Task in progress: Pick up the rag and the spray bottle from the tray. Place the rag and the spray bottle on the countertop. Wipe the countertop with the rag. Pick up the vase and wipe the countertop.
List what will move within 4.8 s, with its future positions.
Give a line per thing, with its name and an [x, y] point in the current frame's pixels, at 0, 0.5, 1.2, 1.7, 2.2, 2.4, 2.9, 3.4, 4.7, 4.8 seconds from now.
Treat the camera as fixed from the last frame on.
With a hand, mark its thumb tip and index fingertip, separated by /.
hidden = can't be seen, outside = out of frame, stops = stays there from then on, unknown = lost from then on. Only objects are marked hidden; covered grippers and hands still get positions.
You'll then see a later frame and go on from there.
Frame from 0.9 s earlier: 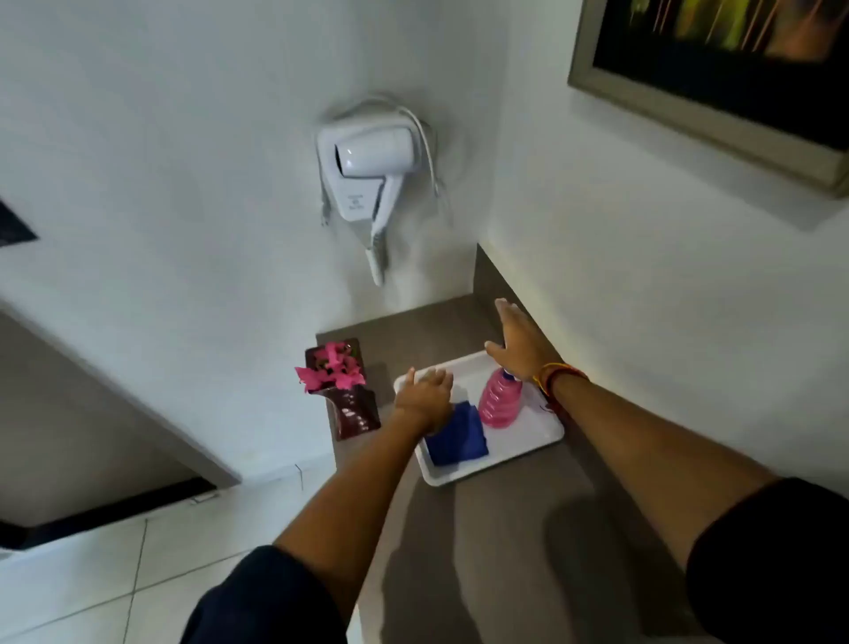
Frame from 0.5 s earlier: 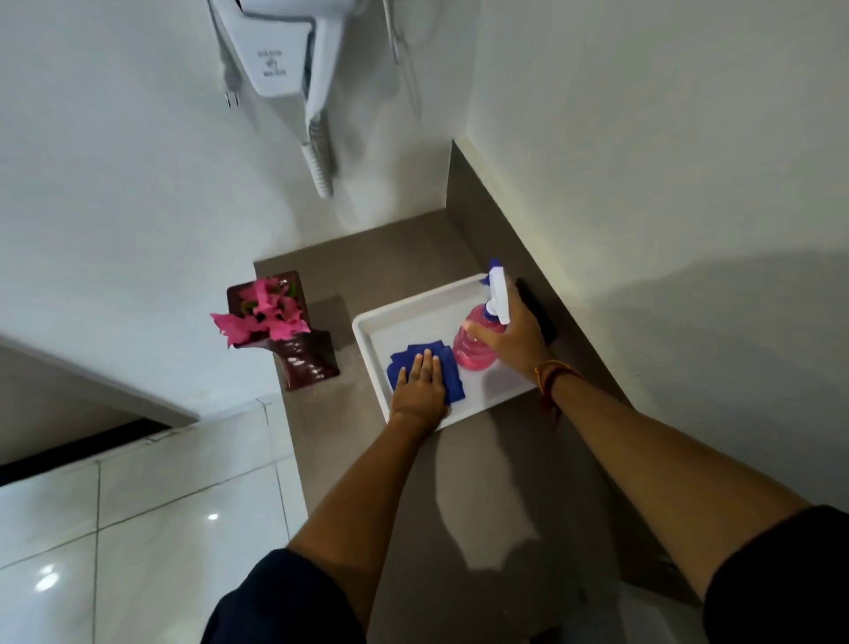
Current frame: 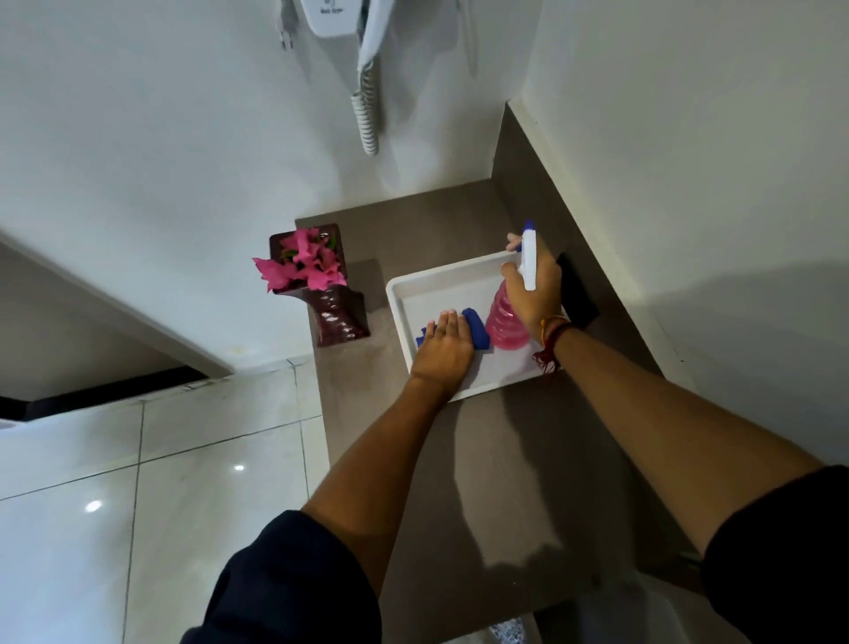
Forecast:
blue rag: [459, 332] [364, 353] [299, 411] [320, 360] [347, 352] [347, 350] [337, 358] [286, 320] [321, 329] [325, 330]
pink spray bottle: [512, 305] [441, 391] [394, 457] [457, 295] [513, 296] [516, 301] [515, 309] stops
left hand: [463, 345]/[458, 312] [362, 367]/[357, 344] [301, 436]/[298, 416] [328, 393]/[319, 347] [356, 376]/[344, 338] [357, 375]/[344, 338] [320, 352]/[330, 357] [313, 324]/[295, 321] [351, 335]/[306, 316] [359, 337]/[313, 315]
right hand: [505, 262]/[514, 244] [393, 310]/[396, 319] [321, 376]/[339, 392] [442, 233]/[446, 218] [506, 249]/[520, 231] [513, 267]/[540, 256] [335, 273]/[340, 208] [333, 281]/[322, 216] stops

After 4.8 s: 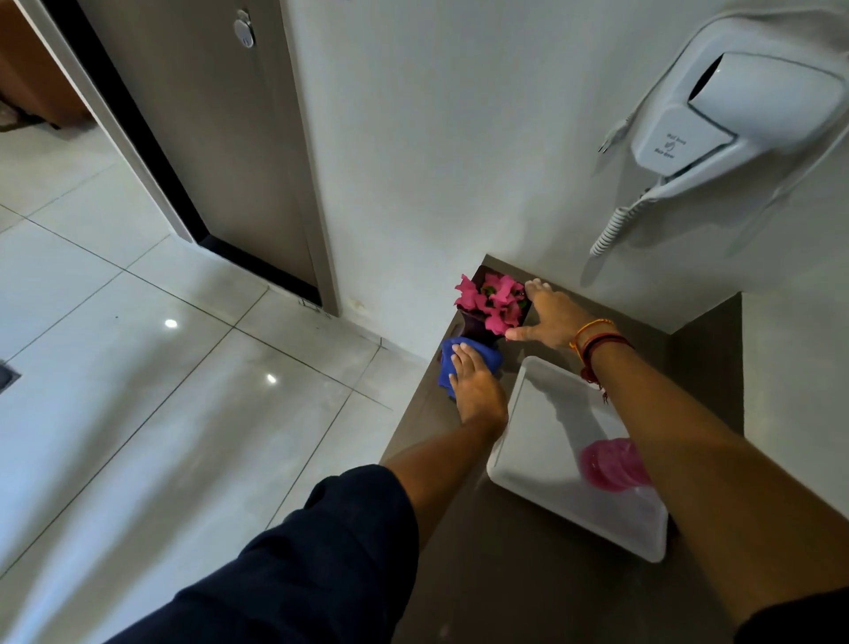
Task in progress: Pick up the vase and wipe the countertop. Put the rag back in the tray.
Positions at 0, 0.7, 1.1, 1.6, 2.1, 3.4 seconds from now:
blue rag: [466, 361] [446, 367] [463, 386] [448, 374] [458, 387] [548, 448]
left hand: [483, 385]/[463, 342] [455, 377]/[449, 378] [485, 412]/[468, 370] [454, 383]/[452, 387] [473, 414]/[471, 380] [525, 471]/[537, 446]
right hand: [507, 337]/[531, 280] [506, 340]/[532, 285] [506, 338]/[530, 284] [504, 340]/[531, 288] [506, 339]/[531, 286] [571, 437]/[585, 416]

